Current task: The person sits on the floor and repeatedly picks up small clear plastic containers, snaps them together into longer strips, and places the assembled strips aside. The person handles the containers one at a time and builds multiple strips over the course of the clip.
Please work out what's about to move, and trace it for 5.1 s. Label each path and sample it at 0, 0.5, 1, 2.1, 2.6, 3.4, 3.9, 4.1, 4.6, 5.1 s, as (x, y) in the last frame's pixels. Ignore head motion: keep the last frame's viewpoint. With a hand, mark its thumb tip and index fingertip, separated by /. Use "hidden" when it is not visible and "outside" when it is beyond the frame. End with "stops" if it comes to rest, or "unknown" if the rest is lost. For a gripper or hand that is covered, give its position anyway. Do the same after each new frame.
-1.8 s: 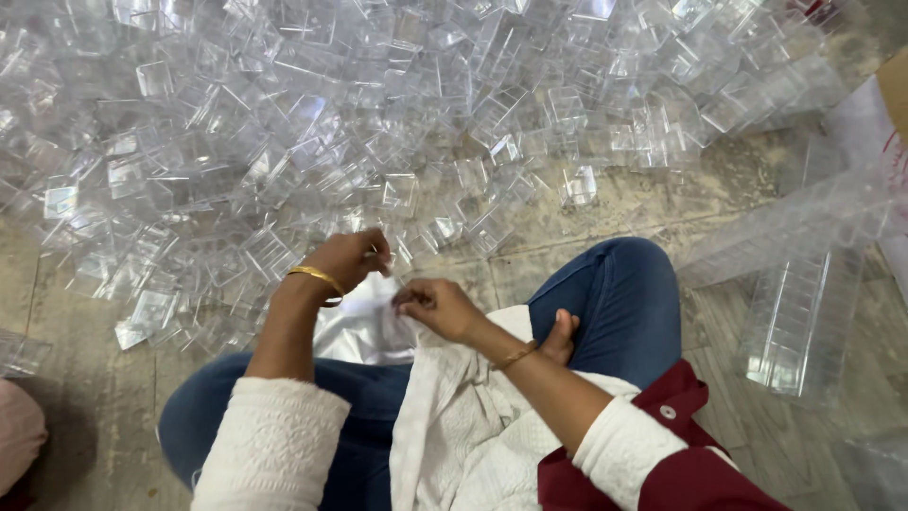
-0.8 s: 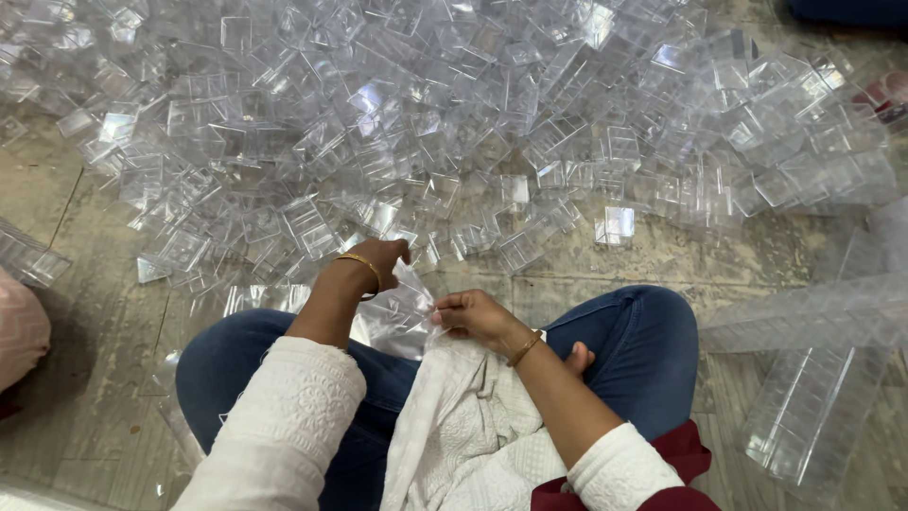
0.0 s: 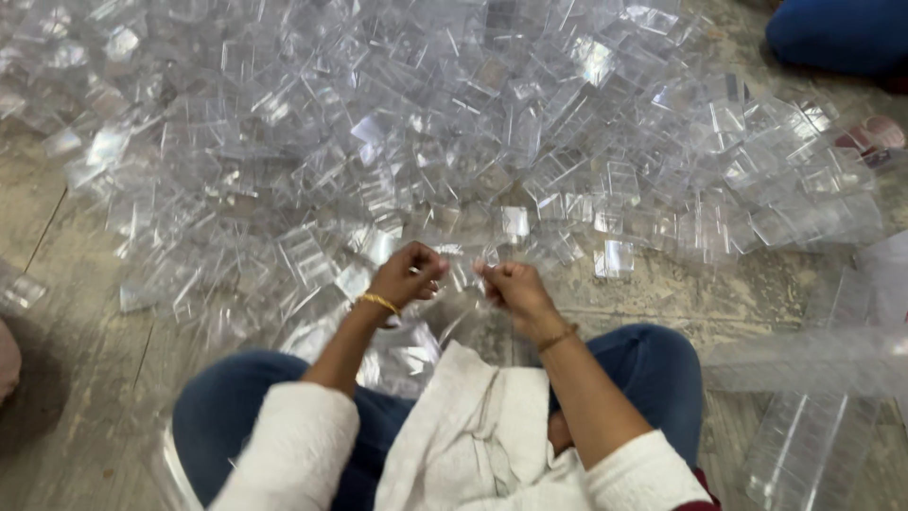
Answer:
clear plastic bag: (447, 305) (437, 265) (409, 287) (461, 315) stops
long strip of clear containers: hidden hidden hidden (424, 237) (440, 235) (422, 225) (467, 241) (460, 345) (464, 266) (462, 262)
small clear plastic container: hidden hidden hidden (472, 205) (730, 257) (683, 309) hidden hidden hidden hidden
small clear plastic container: hidden hidden hidden hidden (517, 271) (517, 271) (517, 271) (528, 270) (543, 253) (532, 272)
left hand: (447, 275)/(441, 272) (432, 252)/(440, 241) (414, 282)/(440, 269) (430, 278)/(441, 254) (447, 253)/(437, 212) (412, 192)/(424, 193) (432, 222)/(452, 236) (482, 310)/(466, 335) (444, 247)/(449, 269) (449, 274)/(443, 260)
right hand: (476, 270)/(484, 282) (470, 257)/(481, 249) (435, 309)/(426, 267) (457, 216)/(483, 188) (705, 272)/(758, 241) (673, 325)/(687, 283) (542, 295)/(517, 265) (545, 296)/(535, 259) (553, 267)/(559, 250) (530, 291)/(563, 268)

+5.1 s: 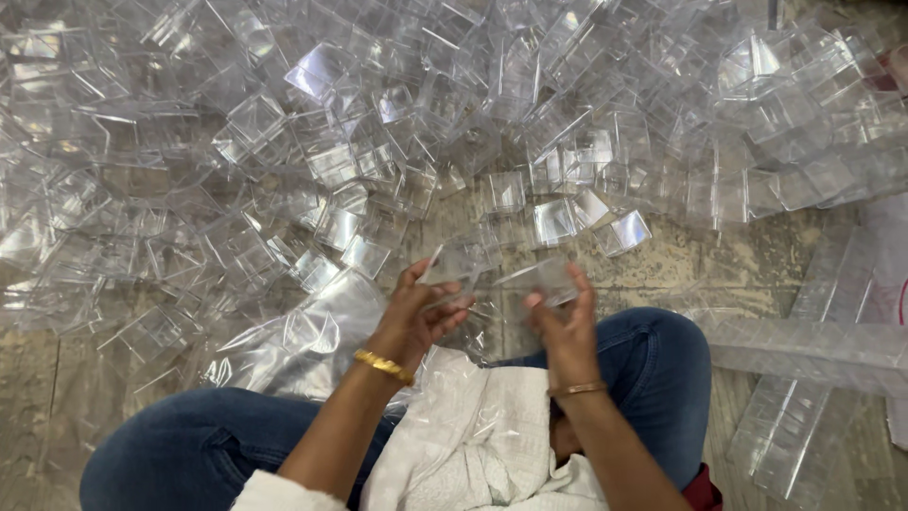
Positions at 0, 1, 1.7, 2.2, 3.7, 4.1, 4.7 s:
long strip of clear containers: (454, 270) (450, 251) (480, 281) (446, 266) (549, 268) (573, 267) (576, 262)
small clear plastic container: (539, 287) (494, 254) hidden hidden hidden hidden hidden
left hand: (442, 290)/(430, 263) (437, 259)/(428, 244) (467, 288)/(468, 278) (443, 258)/(438, 268) (569, 392)/(518, 231) outside outside
right hand: (533, 301)/(568, 267) (490, 280)/(494, 218) (518, 256)/(493, 215) (515, 264)/(537, 241) (530, 321)/(536, 269) (546, 307)/(562, 264) (551, 305)/(563, 262)

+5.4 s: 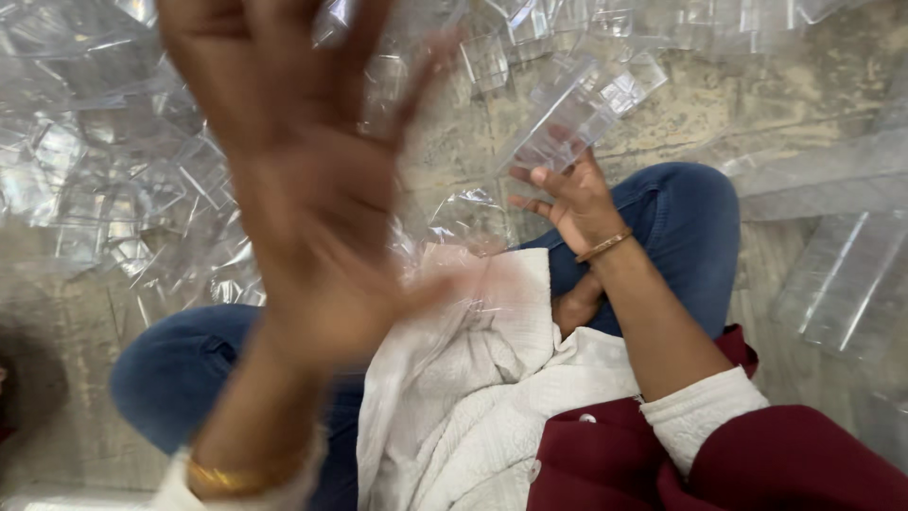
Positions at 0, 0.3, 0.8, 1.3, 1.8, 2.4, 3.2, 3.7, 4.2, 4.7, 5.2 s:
long strip of clear containers: (556, 121) (546, 125) (540, 122) (538, 115) (478, 131) (442, 163) (446, 179) (453, 181) (433, 177) (436, 203) (406, 222)
left hand: (427, 223)/(308, 62) (310, 160)/(293, 124) (408, 186)/(407, 158) (412, 173)/(414, 152) (451, 181)/(425, 116) (417, 148)/(430, 140) (438, 161)/(432, 165) (444, 172)/(438, 148) (418, 148)/(422, 149) (434, 180)/(428, 178) (406, 142)/(413, 137)
right hand: (536, 176)/(549, 127) (519, 181)/(536, 135) (514, 183)/(533, 129) (512, 174)/(530, 121) (464, 195)/(499, 128) (490, 176)/(490, 155) (527, 98)/(542, 71) (502, 118)/(505, 116) (510, 112)/(512, 46) (473, 142)/(480, 115) (475, 133)/(463, 78)

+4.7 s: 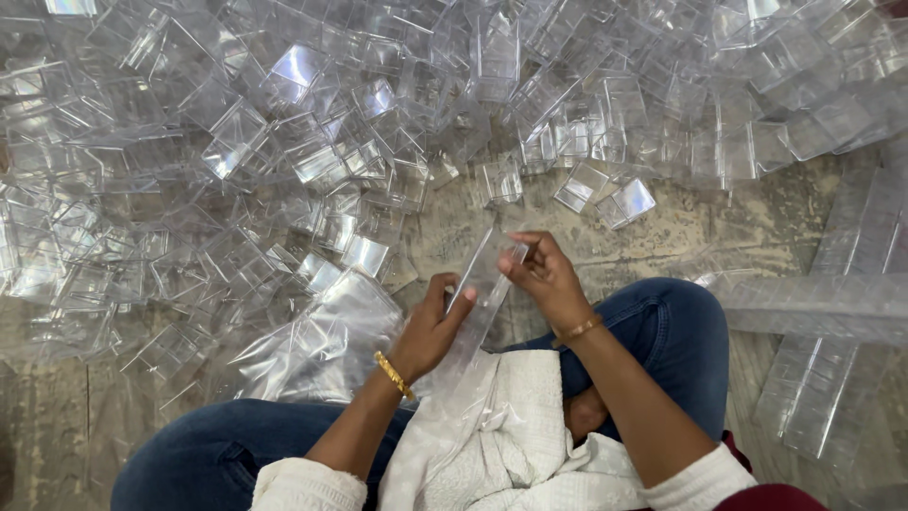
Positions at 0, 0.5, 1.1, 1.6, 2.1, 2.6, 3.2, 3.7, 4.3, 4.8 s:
long strip of clear containers: (468, 312) (441, 330) (451, 309) (451, 319) (445, 323) (454, 316) (451, 315) (461, 304) (522, 299) (500, 247)
left hand: (471, 295)/(458, 286) (448, 260)/(450, 252) (455, 258)/(429, 225) (456, 256)/(445, 227) (452, 252)/(441, 227) (467, 261)/(443, 216) (464, 254)/(448, 230) (471, 258)/(449, 230) (449, 376)/(431, 352) (388, 238)/(383, 218)
right hand: (506, 263)/(510, 237) (501, 248)/(494, 203) (478, 251)/(488, 216) (496, 220)/(487, 210) (523, 257)/(525, 208) (487, 221)/(474, 212) (511, 214)/(531, 183) (500, 211)/(486, 190) (596, 260)/(589, 206) (571, 292)/(585, 231)

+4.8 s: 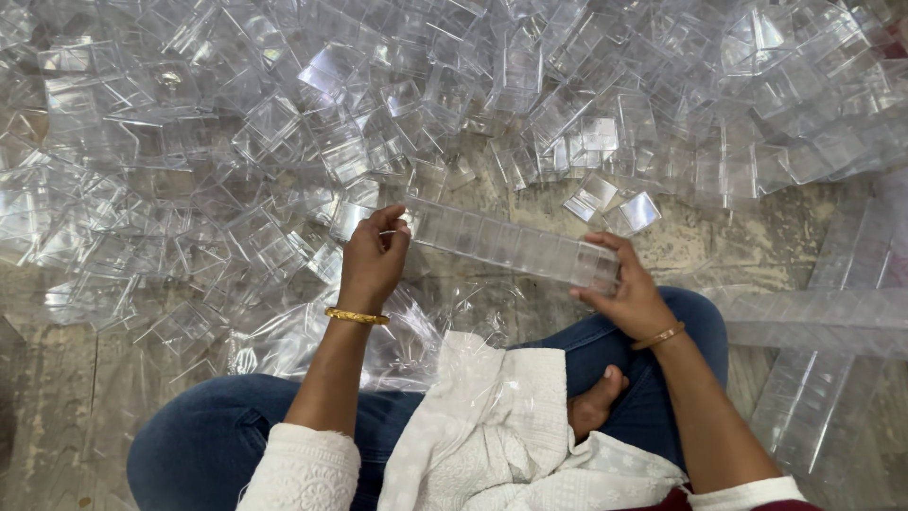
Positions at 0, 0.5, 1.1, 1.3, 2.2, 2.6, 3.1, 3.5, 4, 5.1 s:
clear plastic bag: (475, 355) (475, 355) (475, 355) (475, 355) (489, 361) (497, 351) (434, 336) (424, 342) (515, 313) (584, 394)
long strip of clear containers: (511, 246) (503, 242) (503, 243) (498, 244) (582, 209) (625, 217) (574, 259) (544, 289) (526, 292) (512, 343)
left hand: (405, 230)/(400, 211) (401, 229)/(406, 202) (400, 207)/(406, 212) (399, 226)/(410, 203) (512, 351)/(522, 336) (527, 356)/(530, 331) (419, 259)/(439, 258) (417, 272)/(420, 251) (684, 285)/(691, 255) (425, 263)/(425, 245)
right hand: (576, 294)/(592, 236) (570, 308)/(576, 243) (559, 306)/(578, 253) (561, 304)/(581, 250) (606, 293)/(649, 246) (648, 301)/(698, 253) (640, 313)/(655, 253) (632, 307)/(609, 254) (673, 331)/(654, 278) (642, 201)/(653, 178)

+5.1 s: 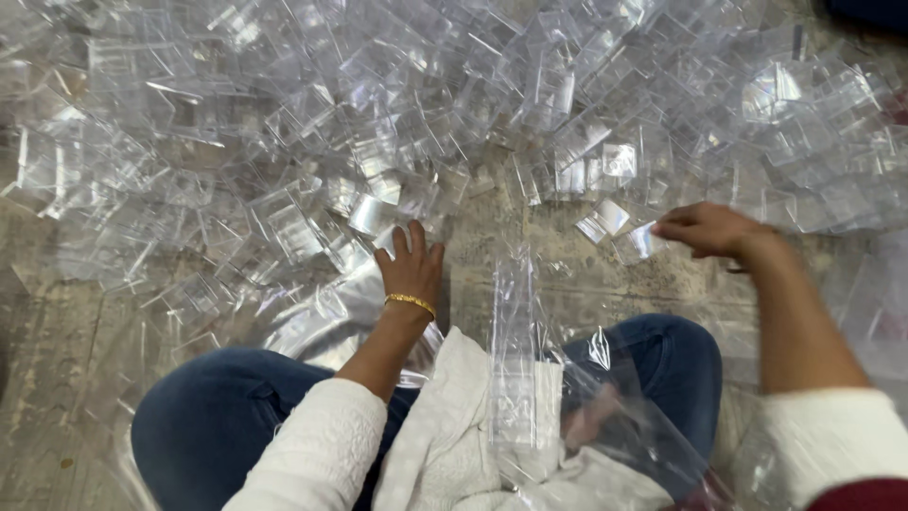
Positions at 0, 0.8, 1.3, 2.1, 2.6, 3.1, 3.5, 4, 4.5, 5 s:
short stack of clear containers: (418, 230) (431, 215) (433, 212) (439, 216) (479, 241) (515, 263) (501, 237) (514, 244) (506, 248) (517, 264)
small clear plastic container: (641, 241) (598, 266) (706, 308) (695, 291) (607, 265) (539, 261) hidden hidden hidden hidden
left hand: (432, 266)/(435, 248) (448, 225)/(415, 196) (450, 222)/(420, 178) (470, 226)/(428, 182) (502, 259)/(479, 211) (518, 290)/(490, 222) (487, 242)/(478, 219) (500, 262)/(483, 224) (488, 253)/(490, 220) (494, 273)/(495, 242)
right hand: (649, 231)/(662, 211) (590, 278)/(619, 240) (724, 330)/(738, 289) (672, 315)/(717, 258) (606, 287)/(604, 241) (570, 241)/(544, 241) (537, 247)/(543, 204) (557, 229)/(544, 213) (612, 287)/(575, 248) (567, 257)/(538, 196)

